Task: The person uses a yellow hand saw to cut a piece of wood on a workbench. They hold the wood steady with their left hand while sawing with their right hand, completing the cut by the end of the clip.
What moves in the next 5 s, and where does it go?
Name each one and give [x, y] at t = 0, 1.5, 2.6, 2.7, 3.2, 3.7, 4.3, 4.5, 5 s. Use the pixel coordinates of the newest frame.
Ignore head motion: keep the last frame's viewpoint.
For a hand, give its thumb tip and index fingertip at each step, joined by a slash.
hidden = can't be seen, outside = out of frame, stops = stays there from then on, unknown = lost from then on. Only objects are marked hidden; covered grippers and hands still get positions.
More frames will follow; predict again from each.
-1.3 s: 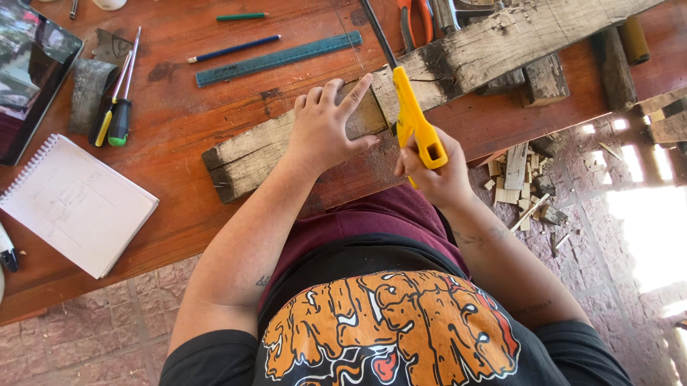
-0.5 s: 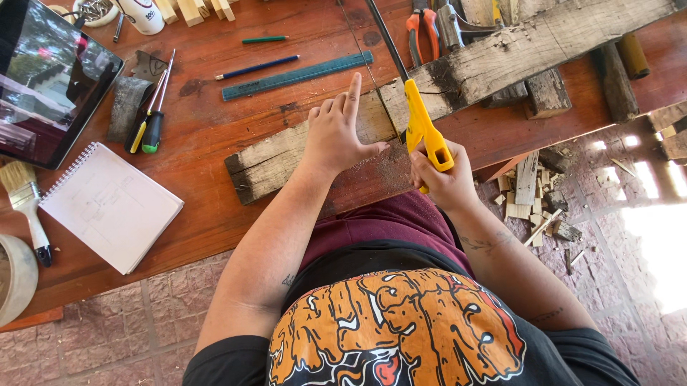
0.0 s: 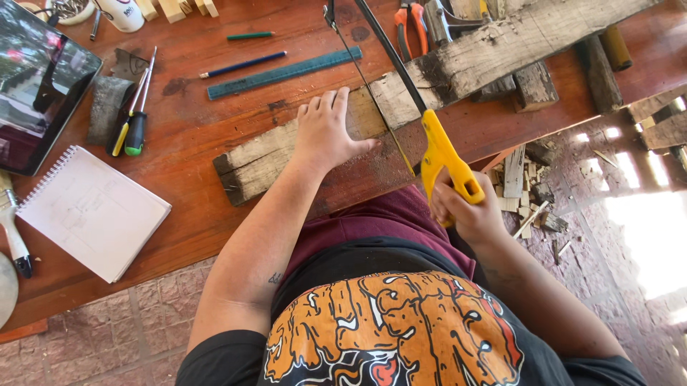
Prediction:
yellow-handled hacksaw: [438, 139] [411, 122] [424, 147] [440, 171] [435, 161] [424, 152] [429, 152] [437, 164] [434, 177]
long weathered wooden plank: [435, 79] [428, 83] [428, 82] [428, 82] [426, 83] [422, 84] [425, 78] [421, 79] [429, 80]
right hand: [431, 188]/[438, 211] [411, 169]/[415, 179] [418, 193]/[430, 203] [431, 212]/[442, 229] [426, 203]/[434, 215] [417, 198]/[430, 209] [420, 197]/[431, 208] [432, 214]/[444, 231] [428, 223]/[436, 233]

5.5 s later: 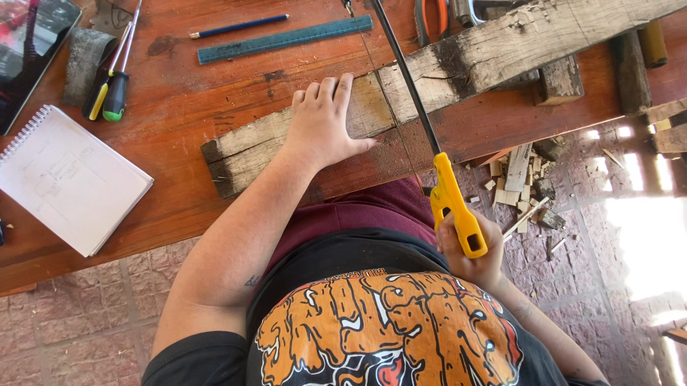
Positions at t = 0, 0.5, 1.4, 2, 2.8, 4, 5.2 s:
yellow-handled hacksaw: [448, 184] [432, 136] [445, 149] [435, 121] [461, 176] [451, 151] [426, 96]
long weathered wooden plank: [445, 71] [444, 73] [444, 74] [438, 81] [428, 82] [428, 83] [416, 86]
left hand: [373, 147]/[350, 74] [378, 145]/[351, 74] [379, 142]/[351, 73] [378, 141]/[350, 72] [380, 138]/[349, 69] stops
right hand: [442, 232]/[442, 242] [432, 184]/[430, 202] [438, 193]/[436, 205] [434, 165]/[429, 180] [449, 213]/[442, 220] [441, 192]/[436, 203] [426, 150]/[425, 175]

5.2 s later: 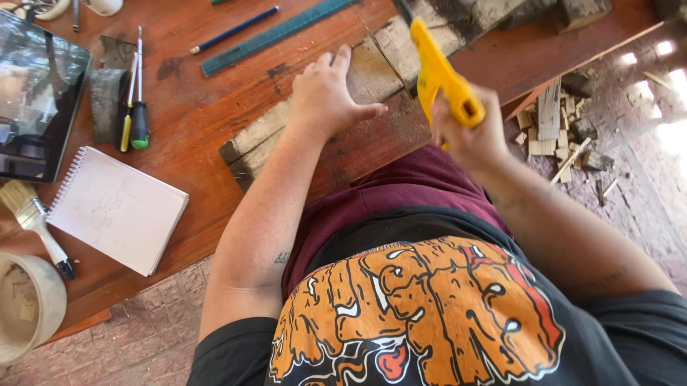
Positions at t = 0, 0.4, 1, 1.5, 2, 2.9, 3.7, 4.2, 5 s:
yellow-handled hacksaw: [432, 54] [437, 72] [428, 77] [431, 87] [467, 152] [477, 84] [452, 67] [447, 92] [469, 134]
long weathered wooden plank: [419, 48] [428, 33] [439, 26] [434, 28] [431, 34] [412, 8] [441, 6] [423, 20] [432, 16]
left hand: [391, 107]/[345, 44] [389, 112]/[349, 49] [383, 115]/[348, 52] [384, 112]/[349, 48] [372, 129]/[343, 56] [352, 76]/[333, 68] [362, 34]/[333, 69] [373, 121]/[337, 38] [381, 115]/[336, 34]
right hand: [442, 111]/[446, 136] [441, 122]/[445, 137] [440, 129]/[444, 146] [447, 134]/[451, 147] [474, 200]/[479, 206] [481, 150]/[492, 155] [463, 136]/[469, 140] [451, 156]/[452, 160] [465, 172]/[463, 186]

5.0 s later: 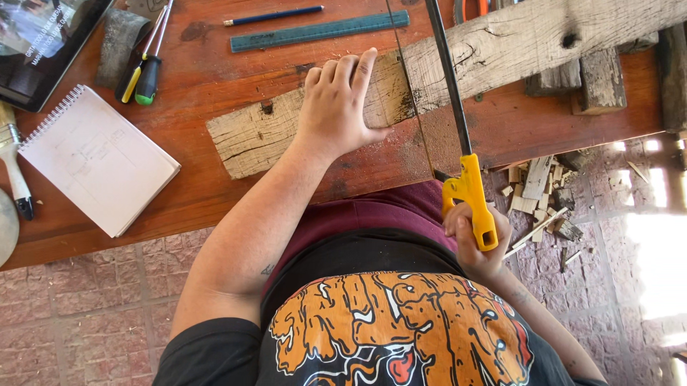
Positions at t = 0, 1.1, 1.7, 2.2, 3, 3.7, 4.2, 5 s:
yellow-handled hacksaw: [472, 182] [456, 131] [472, 170] [473, 170] [460, 111] [476, 176] [473, 174] [458, 118]
long weathered wooden plank: [467, 60] [456, 65] [463, 64] [463, 63] [458, 68] [448, 69] stops
right hand: [459, 217]/[453, 230] [445, 180]/[445, 192] [457, 202]/[454, 218] [456, 201]/[453, 212] [453, 161]/[450, 179] [462, 210]/[457, 224] [458, 205]/[455, 221] [449, 170]/[447, 182]

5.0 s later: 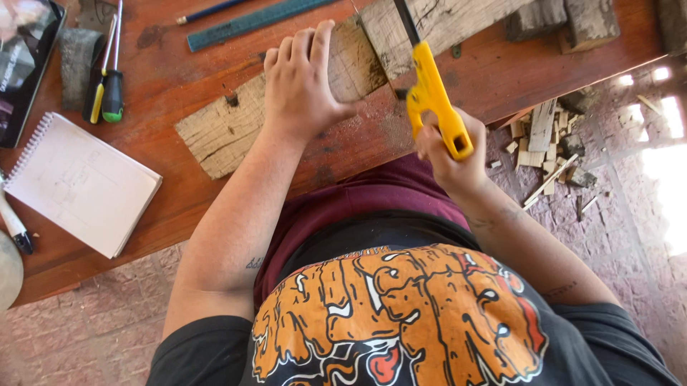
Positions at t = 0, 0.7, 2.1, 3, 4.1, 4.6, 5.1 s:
yellow-handled hacksaw: [429, 77] [443, 133] [420, 65] [441, 71] [498, 142] [514, 113] [489, 119]
long weathered wooden plank: [413, 24] [405, 28] [409, 9] [411, 9] [447, 38] [449, 16] [440, 27]
left hand: [371, 106]/[325, 23] [362, 105]/[325, 19] [360, 98]/[320, 14] [362, 101]/[323, 16] [364, 133]/[335, 61] [351, 110]/[319, 27] [358, 112]/[317, 25]
right hand: [429, 134]/[428, 147] [437, 165]/[434, 182] [425, 120]/[424, 125] [444, 124]/[443, 145] [514, 199]/[519, 207] [500, 179]/[500, 188] [473, 173]/[473, 184]

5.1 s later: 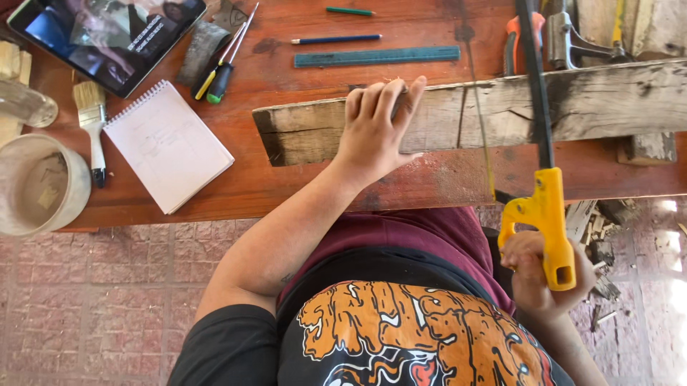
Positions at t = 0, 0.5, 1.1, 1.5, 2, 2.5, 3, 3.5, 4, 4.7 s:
yellow-handled hacksaw: [549, 202] [511, 202] [513, 187] [518, 179] [503, 150] [505, 140] [507, 147] [510, 152] [502, 150] [509, 202]
long weathered wooden plank: [521, 110] [542, 112] [529, 116] [523, 117] [529, 116] [526, 117] [525, 115] [523, 113] [517, 119] [528, 121]
left hand: [418, 157]/[417, 78] [414, 163]/[419, 88] [419, 173]/[416, 97] [422, 171]/[416, 97] [421, 171]/[415, 99] [425, 170]/[416, 96] [430, 169]/[417, 98] [429, 167]/[417, 96] [422, 170]/[419, 100] [422, 168]/[419, 101]
right hand: [520, 245]/[516, 254] [501, 255]/[501, 259] [496, 240]/[493, 240] [502, 231]/[496, 234] [479, 200]/[478, 212] [484, 185]/[485, 204] [491, 190]/[490, 207] [495, 201]/[492, 211] [486, 192]/[480, 223] [483, 234]/[481, 257]

